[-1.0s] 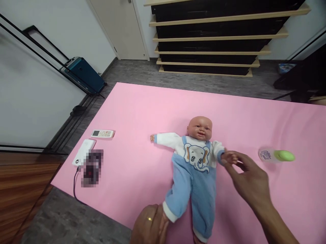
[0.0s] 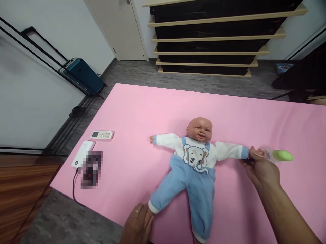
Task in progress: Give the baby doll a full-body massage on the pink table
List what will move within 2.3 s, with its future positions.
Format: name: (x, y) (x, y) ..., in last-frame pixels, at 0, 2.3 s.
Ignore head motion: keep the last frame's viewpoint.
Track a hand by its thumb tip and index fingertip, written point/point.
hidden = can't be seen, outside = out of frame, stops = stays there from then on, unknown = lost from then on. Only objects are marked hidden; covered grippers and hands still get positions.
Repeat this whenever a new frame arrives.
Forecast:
left hand: (150, 215)/(155, 211) (166, 136)/(163, 132)

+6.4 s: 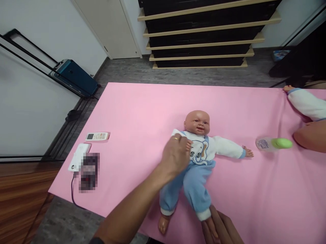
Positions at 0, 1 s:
left hand: (188, 146)/(188, 145) (163, 155)/(154, 143)
right hand: (201, 219)/(199, 205) (213, 219)/(228, 205)

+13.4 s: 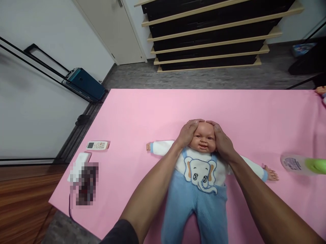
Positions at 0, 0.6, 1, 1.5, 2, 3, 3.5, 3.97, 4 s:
left hand: (198, 122)/(205, 122) (202, 126)/(205, 122) (203, 128)/(204, 123) (201, 125)/(205, 122) (203, 128)/(204, 122) (202, 127)/(203, 122) (204, 129)/(203, 122) (197, 123)/(203, 123) (197, 123)/(203, 123)
right hand: (218, 126)/(208, 123) (210, 131)/(208, 123) (219, 128)/(208, 123) (210, 131)/(208, 123) (219, 127)/(208, 123) (217, 128)/(208, 123) (208, 133)/(208, 123) (216, 128)/(208, 123) (217, 127)/(208, 123)

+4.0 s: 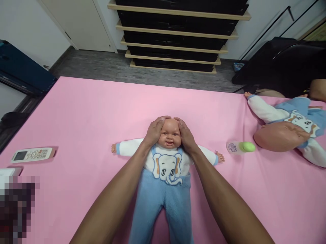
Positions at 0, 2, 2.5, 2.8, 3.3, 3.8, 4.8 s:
baby doll in blue and white elephant outfit: (166, 178) (167, 176) (166, 177) (166, 176) (165, 169) (167, 163) (166, 168)
left hand: (164, 118)/(171, 118) (173, 134)/(173, 123) (172, 133)/(173, 121) (172, 134)/(173, 121) (169, 132)/(170, 120) (167, 129)/(170, 124) (168, 128)/(175, 124)
right hand: (181, 122)/(175, 118) (174, 129)/(171, 118) (181, 127)/(171, 135) unknown

